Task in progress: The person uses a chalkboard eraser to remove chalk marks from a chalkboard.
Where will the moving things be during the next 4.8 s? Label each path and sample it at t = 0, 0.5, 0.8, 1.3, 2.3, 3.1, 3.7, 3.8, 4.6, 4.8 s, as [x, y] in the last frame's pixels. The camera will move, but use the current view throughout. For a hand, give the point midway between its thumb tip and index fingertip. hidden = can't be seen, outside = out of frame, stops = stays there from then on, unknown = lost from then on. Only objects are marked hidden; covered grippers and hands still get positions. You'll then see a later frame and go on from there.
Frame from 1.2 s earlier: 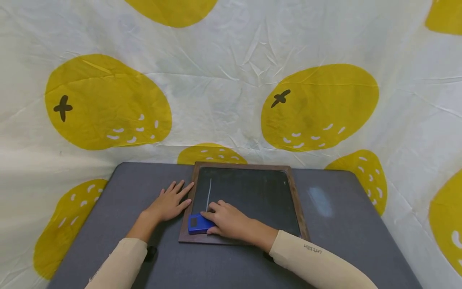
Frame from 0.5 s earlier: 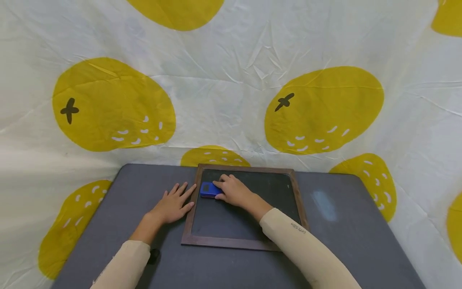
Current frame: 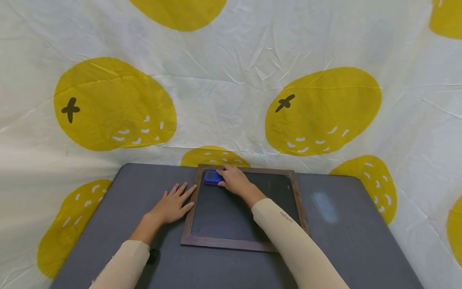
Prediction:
blue chalkboard eraser: [214, 177] [216, 174] [216, 174] [215, 184] [209, 229] [211, 187] [214, 174] [215, 174] [215, 195] [215, 204]
right hand: [221, 177] [222, 174] [222, 174] [221, 184] [216, 230] [217, 188] [221, 174] [221, 175] [221, 197] [222, 206]

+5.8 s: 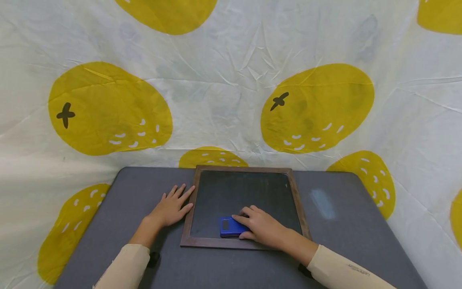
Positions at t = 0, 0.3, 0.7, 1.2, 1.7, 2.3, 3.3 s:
blue chalkboard eraser: [232, 226] [254, 227] [273, 225] [282, 221] [282, 219] [296, 191] [326, 193]
right hand: [240, 229] [261, 229] [280, 227] [290, 224] [290, 220] [306, 196] [336, 197]

